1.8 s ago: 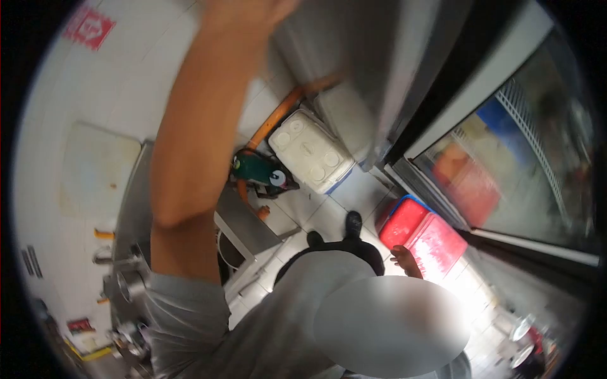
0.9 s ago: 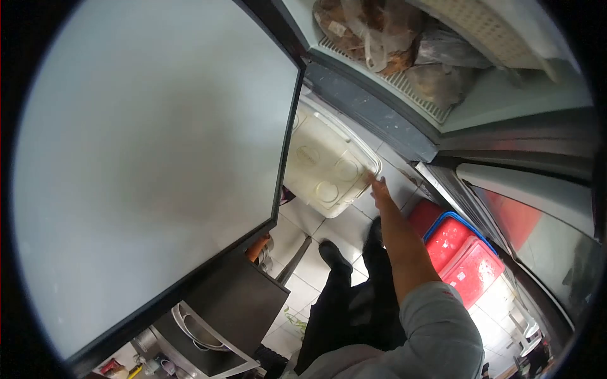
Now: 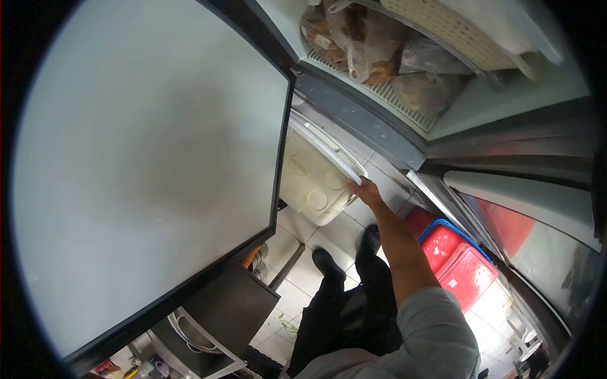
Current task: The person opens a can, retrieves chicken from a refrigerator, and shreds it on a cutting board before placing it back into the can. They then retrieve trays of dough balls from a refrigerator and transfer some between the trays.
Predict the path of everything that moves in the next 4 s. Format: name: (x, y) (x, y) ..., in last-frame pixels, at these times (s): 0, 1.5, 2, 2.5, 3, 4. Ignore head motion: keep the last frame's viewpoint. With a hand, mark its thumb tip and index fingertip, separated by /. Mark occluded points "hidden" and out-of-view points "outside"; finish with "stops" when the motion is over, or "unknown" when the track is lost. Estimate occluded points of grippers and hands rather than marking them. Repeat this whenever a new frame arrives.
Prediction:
solid gray refrigerator door: (152, 161) (231, 151) (421, 128) stops
blue cooler with white lid: (317, 175) (346, 196) stops
flat container with pink lid: (467, 278) (467, 278) (467, 278) (462, 280) (459, 281) (474, 349)
right hand: (347, 179)/(353, 177) (422, 327)/(421, 328) (460, 308)/(462, 310) (472, 303)/(471, 299) (469, 300)/(467, 297) (466, 372)/(460, 359)

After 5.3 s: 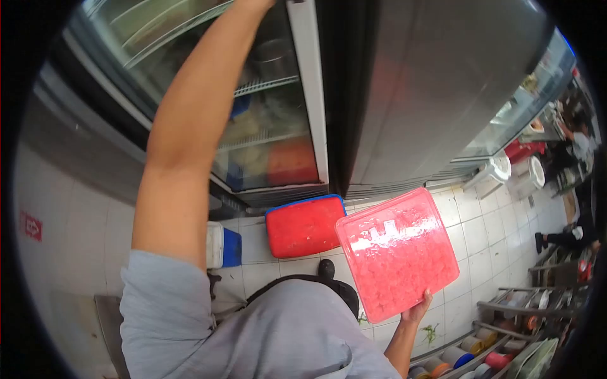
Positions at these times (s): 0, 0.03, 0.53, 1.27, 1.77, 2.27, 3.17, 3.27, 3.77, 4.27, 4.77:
flat container with pink lid: (397, 254) (398, 254) (381, 254) (197, 169) (181, 118) (179, 127) (179, 127) (179, 127) hidden hidden hidden
glass refrigerator door: (249, 99) (247, 99) (118, 231) (81, 259) (57, 250) (62, 239) hidden hidden hidden hidden hidden
right hand: (429, 288)/(424, 272) (429, 288)/(424, 272) (429, 279)/(422, 261) (259, 150)/(253, 143) (208, 103)/(209, 103) (284, 209)/(280, 212) (250, 115)/(245, 106) (188, 67)/(183, 63) unknown

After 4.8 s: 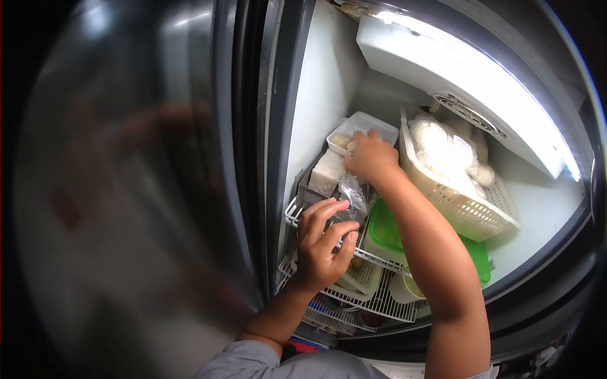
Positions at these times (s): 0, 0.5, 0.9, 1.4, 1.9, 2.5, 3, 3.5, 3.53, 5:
white tray with a few dough balls: (361, 133) (351, 218) (371, 275) (436, 283) (455, 298) (452, 304) (374, 315) (383, 325) (377, 324) (420, 304)
left hand: (349, 230)/(353, 224) (320, 285)/(331, 267) (334, 340)/(360, 325) (358, 310)/(382, 288) (349, 123)/(349, 122) (364, 119)/(359, 107) (306, 278)/(294, 253) (337, 345)/(349, 325) (339, 348)/(351, 328) (421, 294)/(423, 282)
right hand: (351, 159)/(359, 137) (361, 302)/(365, 275) (397, 347)/(399, 332) (443, 357)/(457, 339) (463, 363)/(475, 341) (459, 361)/(470, 341) (428, 363)/(427, 345) (428, 370)/(426, 357) (422, 369)/(419, 356) (433, 297)/(422, 293)

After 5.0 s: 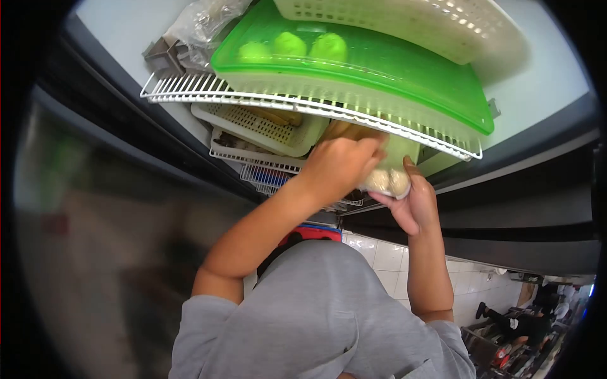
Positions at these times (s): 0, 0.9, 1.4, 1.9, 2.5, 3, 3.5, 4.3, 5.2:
full wrapped tray of dough balls: outside outside outside hidden hidden outside outside (218, 199) (261, 229)
left hand: (375, 153)/(376, 133) (346, 177)/(351, 148) outside outside outside outside outside (140, 262)/(141, 227) (217, 248)/(235, 226)
right hand: (405, 160)/(388, 154) (378, 138)/(386, 126) (381, 172)/(379, 159) (376, 211)/(370, 200) (360, 206)/(354, 198) (361, 214)/(354, 207) (354, 226)/(346, 220) (269, 228)/(237, 167) (392, 126)/(402, 116)

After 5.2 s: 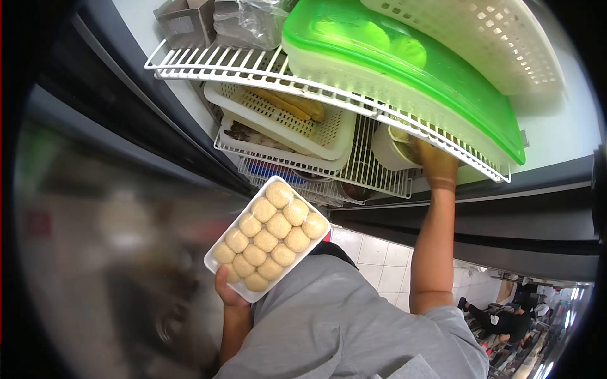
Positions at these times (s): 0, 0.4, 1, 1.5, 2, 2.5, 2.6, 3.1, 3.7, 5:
white tray with a few dough balls: hidden hidden (362, 211) (363, 363) outside outside outside outside stops
full wrapped tray of dough balls: (267, 238) (268, 227) (278, 220) (357, 303) (352, 368) outside outside outside outside outside
left hand: (220, 263)/(237, 235) (225, 241)/(242, 219) (251, 231)/(266, 212) (349, 302)/(357, 301) (362, 364)/(359, 366) outside outside outside outside outside
right hand: (417, 133)/(427, 123) (420, 138)/(428, 128) (374, 263)/(389, 237) (349, 375)/(353, 375) outside outside outside outside outside outside

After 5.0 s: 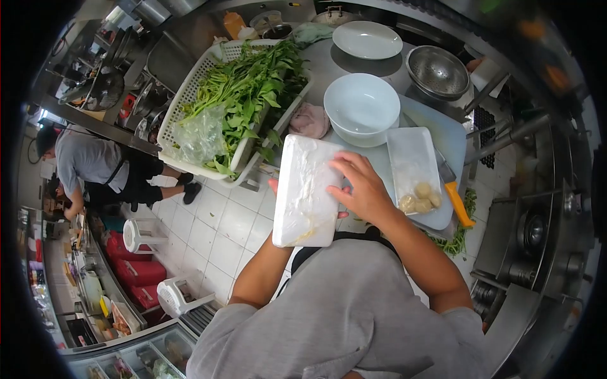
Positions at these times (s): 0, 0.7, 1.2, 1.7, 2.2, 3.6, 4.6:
full wrapped tray of dough balls: (308, 191) (320, 189) (319, 189) (305, 192) (309, 192) (299, 204) (344, 184)
left hand: (263, 177)/(323, 160) (287, 170)/(328, 158) unknown
right hand: (332, 187)/(334, 163) (333, 213)/(331, 201) (337, 169)/(340, 158) (361, 179)/(361, 176) (336, 157)/(338, 149) (358, 166)/(357, 167) (383, 173)/(381, 172)

